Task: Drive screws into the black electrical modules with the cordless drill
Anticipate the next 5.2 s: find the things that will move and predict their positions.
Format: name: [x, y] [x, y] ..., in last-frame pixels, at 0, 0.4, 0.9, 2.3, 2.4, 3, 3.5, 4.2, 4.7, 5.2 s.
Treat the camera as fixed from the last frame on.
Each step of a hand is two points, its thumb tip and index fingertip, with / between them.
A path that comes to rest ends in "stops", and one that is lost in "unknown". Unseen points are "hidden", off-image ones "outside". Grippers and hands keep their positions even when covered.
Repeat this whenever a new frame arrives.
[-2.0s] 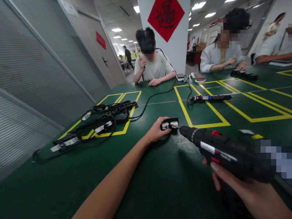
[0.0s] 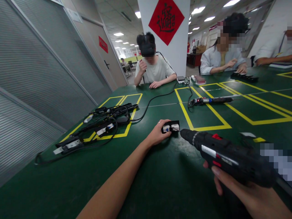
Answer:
right hand: [214, 170]/[221, 192] [216, 172]/[223, 194] [216, 171]/[224, 194] [216, 167]/[221, 190] [216, 169]/[221, 190] [213, 167]/[214, 183] [213, 166]/[213, 178] [215, 168]/[220, 192] [215, 169]/[222, 193] [210, 163]/[207, 168]

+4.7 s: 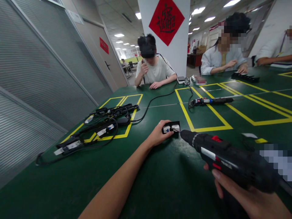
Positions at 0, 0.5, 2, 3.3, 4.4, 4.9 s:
right hand: [217, 170]/[223, 196] [211, 165]/[209, 170] [217, 169]/[222, 193] [216, 170]/[221, 193] [216, 171]/[227, 197] [216, 169]/[220, 192]

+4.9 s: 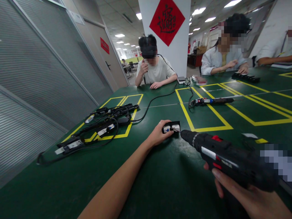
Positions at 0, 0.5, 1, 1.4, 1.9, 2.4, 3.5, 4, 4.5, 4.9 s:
right hand: [216, 168]/[220, 191] [217, 170]/[224, 195] [216, 171]/[224, 194] [215, 168]/[221, 192] [217, 172]/[224, 196] [216, 171]/[225, 195] [215, 171]/[222, 192] stops

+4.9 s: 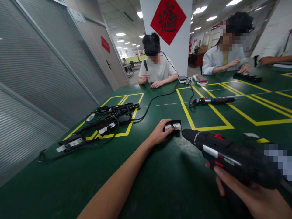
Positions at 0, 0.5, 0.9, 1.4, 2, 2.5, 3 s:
black and red cordless drill: [229, 157] [230, 158] [230, 159] [231, 159] [230, 159] [227, 160] [213, 169]
right hand: [217, 169]/[224, 191] [216, 168]/[220, 185] [219, 172]/[225, 194] [217, 169]/[221, 190] [218, 173]/[221, 190] [211, 168]/[208, 174] [198, 179]/[195, 181]

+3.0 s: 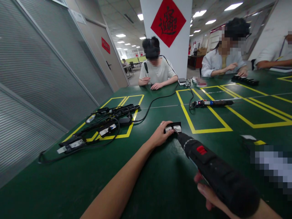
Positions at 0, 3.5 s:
black and red cordless drill: [213, 170] [221, 163]
right hand: [198, 181]/[196, 182] [210, 179]/[223, 203]

